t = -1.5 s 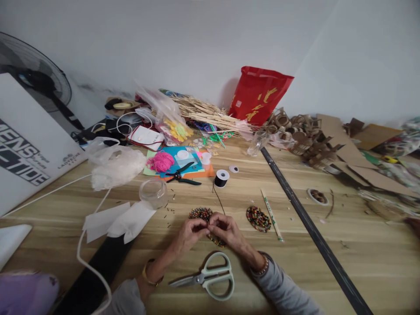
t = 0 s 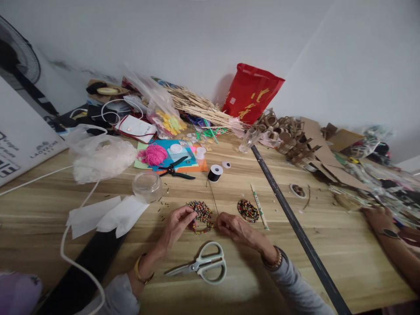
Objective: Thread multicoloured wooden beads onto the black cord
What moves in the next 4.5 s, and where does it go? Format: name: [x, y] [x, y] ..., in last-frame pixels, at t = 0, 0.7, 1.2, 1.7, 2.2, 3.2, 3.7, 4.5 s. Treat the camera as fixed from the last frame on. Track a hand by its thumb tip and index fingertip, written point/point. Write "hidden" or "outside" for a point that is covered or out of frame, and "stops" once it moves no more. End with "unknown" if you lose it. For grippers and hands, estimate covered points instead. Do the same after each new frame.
black cord strung with multicoloured wooden beads: [203, 229] [205, 222] [202, 218] [202, 219] [202, 218] [206, 220] [207, 220] [210, 221]
left hand: [198, 212]/[196, 218] [201, 210]/[197, 216] [207, 210]/[202, 215] [207, 212]/[201, 216] [207, 212]/[201, 215] [208, 215]/[204, 211] [208, 214]/[205, 213] [214, 210]/[210, 213]
right hand: [220, 227]/[220, 231] [221, 218]/[220, 221] [205, 212]/[203, 215] [203, 212]/[201, 211] [207, 211]/[204, 211] [210, 205]/[208, 209] stops

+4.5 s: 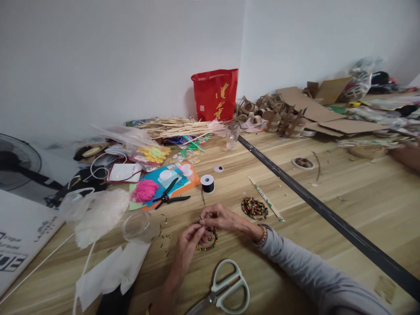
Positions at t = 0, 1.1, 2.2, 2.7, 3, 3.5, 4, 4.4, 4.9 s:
right hand: [200, 223]/[204, 227] [205, 226]/[206, 224] [209, 218]/[208, 221] [204, 227]/[200, 230] stops

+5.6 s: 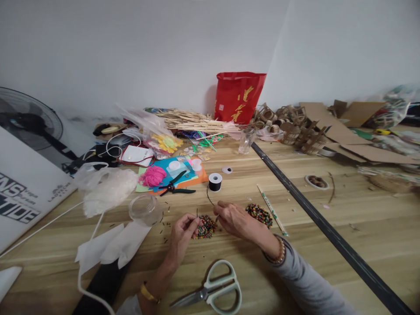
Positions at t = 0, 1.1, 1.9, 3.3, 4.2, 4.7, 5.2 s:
black cord strung with multicoloured wooden beads: [205, 227] [201, 227] [206, 228] [209, 232] [208, 238] [202, 231] [200, 234]
left hand: [202, 219]/[200, 225] [191, 212]/[190, 215] [201, 219]/[202, 222] [212, 231]/[211, 236] [215, 233]/[209, 238] [206, 222]/[204, 230] [206, 222]/[204, 228]
right hand: [221, 215]/[218, 219] [221, 215]/[218, 217] [221, 220]/[218, 223] [212, 228]/[210, 234] [205, 228]/[207, 233] [209, 213]/[210, 212] [208, 221]/[206, 226]

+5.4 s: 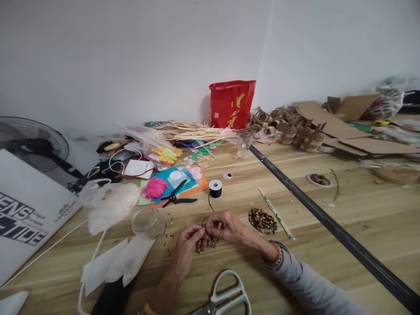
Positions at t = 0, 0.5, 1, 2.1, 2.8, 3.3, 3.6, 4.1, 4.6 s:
left hand: [207, 230]/[206, 234] [207, 233]/[204, 236] [211, 237]/[205, 238] [204, 236]/[207, 239] [206, 232]/[203, 235] [211, 236]/[205, 240] stops

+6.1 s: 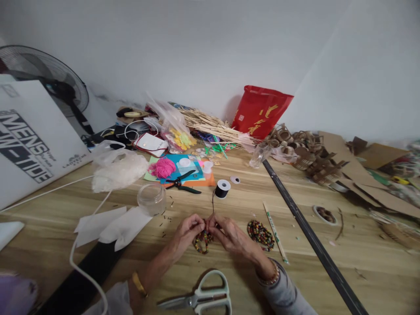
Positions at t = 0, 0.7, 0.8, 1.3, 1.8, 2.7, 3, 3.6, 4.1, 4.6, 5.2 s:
black cord strung with multicoloured wooden beads: [201, 242] [202, 249] [202, 249] [202, 246] [203, 249] [203, 249] [203, 249] [206, 246] [207, 246] [207, 249] [205, 249]
left hand: [209, 224]/[203, 230] [212, 233]/[207, 235] [212, 235]/[208, 236] [210, 231]/[206, 235] [208, 235]/[208, 238] [208, 234]/[208, 237] [208, 234]/[209, 237] [206, 236]/[211, 239] [209, 236]/[216, 237] [208, 236]/[213, 241] [207, 234]/[209, 237]
right hand: [211, 229]/[210, 233] [209, 228]/[209, 233] [209, 229]/[209, 234] [211, 231]/[208, 231] [210, 231]/[211, 236] [207, 231]/[211, 234] [207, 232]/[211, 235] [211, 236]/[213, 237] [212, 238]/[213, 239] [212, 237]/[215, 239] [211, 235]/[210, 235]

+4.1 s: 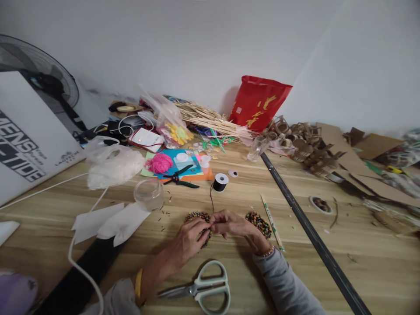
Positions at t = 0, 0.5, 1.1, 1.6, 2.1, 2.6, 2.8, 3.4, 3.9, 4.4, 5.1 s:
left hand: [207, 229]/[214, 230] [206, 229]/[211, 234] [205, 227]/[208, 230] [209, 227]/[208, 230] [208, 230]/[208, 231] [207, 230]/[209, 235] [207, 230]/[208, 238] [203, 228]/[208, 234] [205, 226]/[207, 235] [206, 225]/[206, 234] [207, 225]/[205, 231]

